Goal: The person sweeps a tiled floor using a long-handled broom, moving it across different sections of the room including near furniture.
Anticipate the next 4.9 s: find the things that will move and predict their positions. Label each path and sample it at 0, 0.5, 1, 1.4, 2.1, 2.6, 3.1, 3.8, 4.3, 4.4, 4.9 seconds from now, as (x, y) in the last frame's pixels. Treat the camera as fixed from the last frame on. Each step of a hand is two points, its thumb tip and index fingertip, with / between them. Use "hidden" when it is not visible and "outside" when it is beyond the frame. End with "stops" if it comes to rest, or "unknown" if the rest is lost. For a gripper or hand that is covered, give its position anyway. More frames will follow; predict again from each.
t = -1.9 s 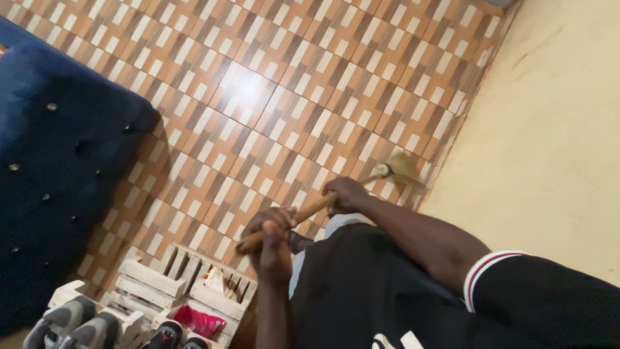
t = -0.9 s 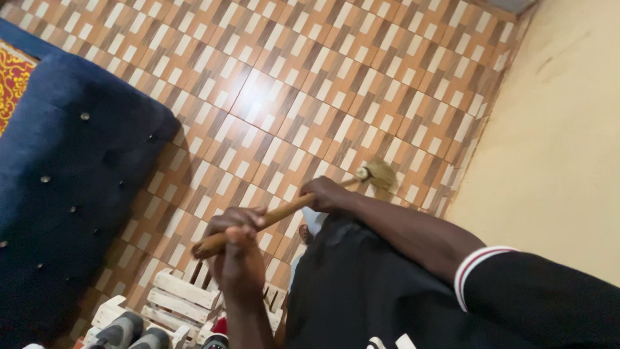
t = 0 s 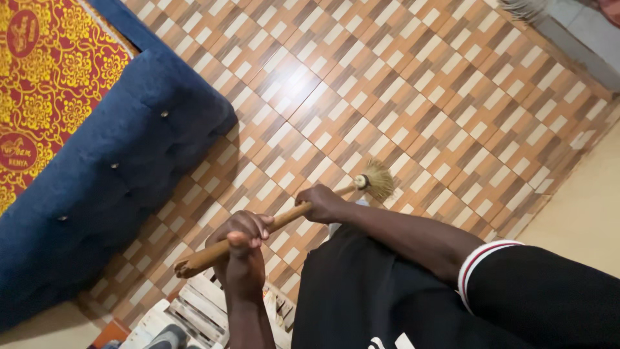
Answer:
long wooden-handled straw broom: (295, 212) (249, 159) (326, 168) (286, 130) (313, 128) (268, 71) (301, 90) (240, 59) (286, 95) (283, 100) (214, 44)
left hand: (234, 242)/(253, 248) (255, 207)/(257, 219) (277, 158)/(283, 175) (282, 134)/(270, 155) (280, 98)/(280, 110) (275, 51)/(261, 74) (248, 48)/(254, 68) (234, 34)/(229, 60) (239, 50)/(248, 71) (242, 59)/(247, 72) (190, 3)/(195, 34)
right hand: (304, 209)/(299, 202) (241, 155)/(237, 152) (334, 178)/(331, 171) (287, 135)/(286, 131) (321, 143)/(314, 135) (265, 92)/(261, 80) (309, 114)/(308, 110) (239, 73)/(236, 70) (296, 124)/(293, 115) (293, 124)/(290, 117) (216, 62)/(213, 57)

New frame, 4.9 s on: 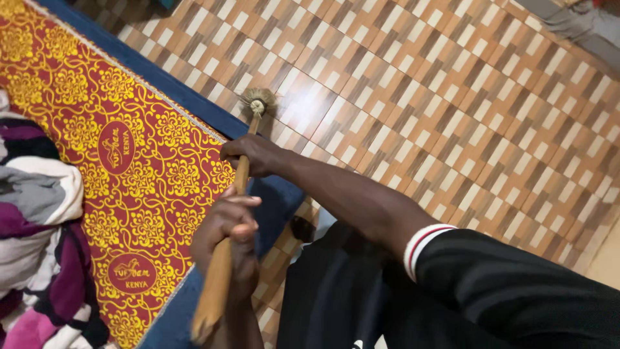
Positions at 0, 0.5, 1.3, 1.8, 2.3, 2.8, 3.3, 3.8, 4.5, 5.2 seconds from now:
long wooden-handled straw broom: (241, 178) (337, 220) (352, 246) (380, 273) (349, 238) (329, 230) (367, 242) (359, 234) (388, 261) (378, 222)
left hand: (246, 224)/(247, 230) (308, 228)/(305, 238) (339, 319)/(332, 311) (401, 304)/(377, 309) (342, 252)/(328, 259) (341, 251)/(328, 264) (385, 282)/(360, 273) (394, 281)/(365, 287) (391, 261)/(382, 272) (397, 316)/(372, 299)
right hand: (229, 164)/(224, 158) (339, 203)/(339, 203) (340, 217)/(343, 219) (373, 245)/(370, 250) (342, 228)/(343, 220) (315, 214)/(317, 207) (349, 227)/(352, 221) (346, 206)/(341, 205) (370, 257)/(372, 251) (353, 196)/(353, 187)

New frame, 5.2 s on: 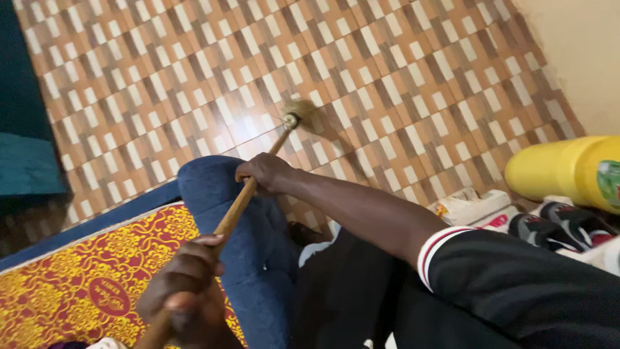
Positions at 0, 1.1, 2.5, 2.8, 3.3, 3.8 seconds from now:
long wooden-handled straw broom: (241, 202) (271, 157) (369, 153) (391, 153) (361, 96) (389, 110)
left hand: (174, 306)/(203, 292) (239, 210)/(250, 215) (333, 123)/(343, 139) (368, 128)/(378, 145) (334, 63)/(335, 100) (368, 75)/(374, 94)
right hand: (250, 187)/(242, 180) (270, 154)/(266, 148) (371, 165)/(376, 161) (387, 161)/(387, 159) (352, 105)/(350, 100) (387, 118)/(386, 117)

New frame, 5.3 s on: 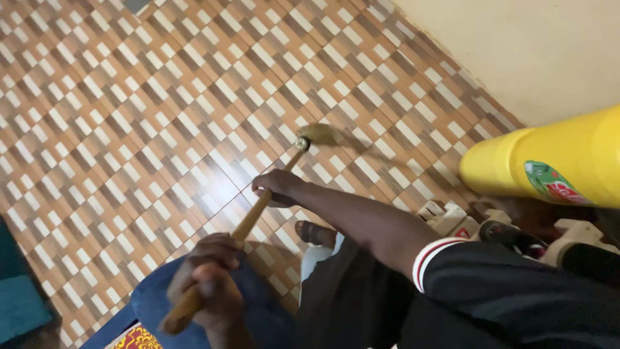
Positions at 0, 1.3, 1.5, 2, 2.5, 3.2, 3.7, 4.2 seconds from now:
long wooden-handled straw broom: (256, 211) (292, 190) (336, 186) (249, 234) (292, 225) (238, 287) (341, 221) (281, 239)
left hand: (208, 265)/(225, 268) (212, 227)/(236, 235) (285, 203)/(301, 219) (209, 315)/(226, 291) (238, 266)/(249, 267) outside (298, 242)/(308, 258) (267, 297)/(267, 306)
right hand: (261, 194)/(258, 191) (300, 177)/(304, 170) (345, 180)/(342, 168) (257, 201)/(248, 199) (314, 201)/(321, 197) (238, 234)/(231, 232) (350, 200)/(352, 198) (284, 202)/(283, 192)

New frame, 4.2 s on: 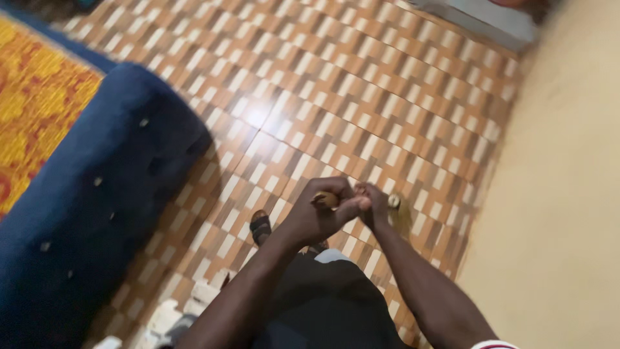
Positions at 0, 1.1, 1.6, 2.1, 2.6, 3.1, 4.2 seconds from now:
long wooden-handled straw broom: (353, 201) (151, 250) (144, 193) (137, 252) (182, 154) (186, 206) (198, 223)
left hand: (371, 203)/(346, 210) (167, 260)/(163, 262) (166, 192)/(162, 199) (166, 256)/(159, 261) (202, 146)/(201, 160) (201, 214)/(197, 215) (216, 224)/(219, 225)
right hand: (355, 192)/(357, 188) (178, 185)/(170, 188) (140, 126)/(131, 126) (137, 200)/(137, 204) (197, 81)/(200, 95) (226, 101)/(220, 115) (198, 148)/(209, 168)

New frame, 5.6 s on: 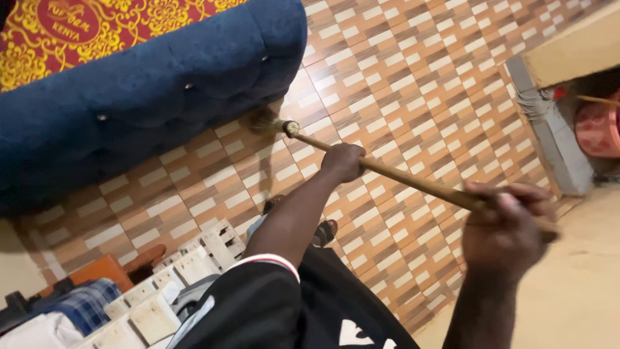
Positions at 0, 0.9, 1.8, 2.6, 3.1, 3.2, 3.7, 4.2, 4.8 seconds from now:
long wooden-handled straw broom: (383, 169) (422, 185) (402, 200) (328, 232) (441, 198) (407, 205) (384, 183) (417, 167) (375, 191)
left hand: (371, 162)/(361, 164) (402, 177)/(396, 173) (378, 188)/(372, 186) (309, 229)/(303, 227) (409, 192)/(399, 190) (381, 200)/(371, 195) (364, 186)/(354, 183) (388, 169)/(378, 167) (348, 188)/(341, 187)
right hand: (510, 198)/(517, 184) (537, 250)/(540, 240) (518, 255)/(514, 253) (413, 232)/(410, 227) outside (584, 231)/(562, 222) (520, 196)/(505, 201) (562, 205)/(530, 197) (487, 182)/(471, 193)

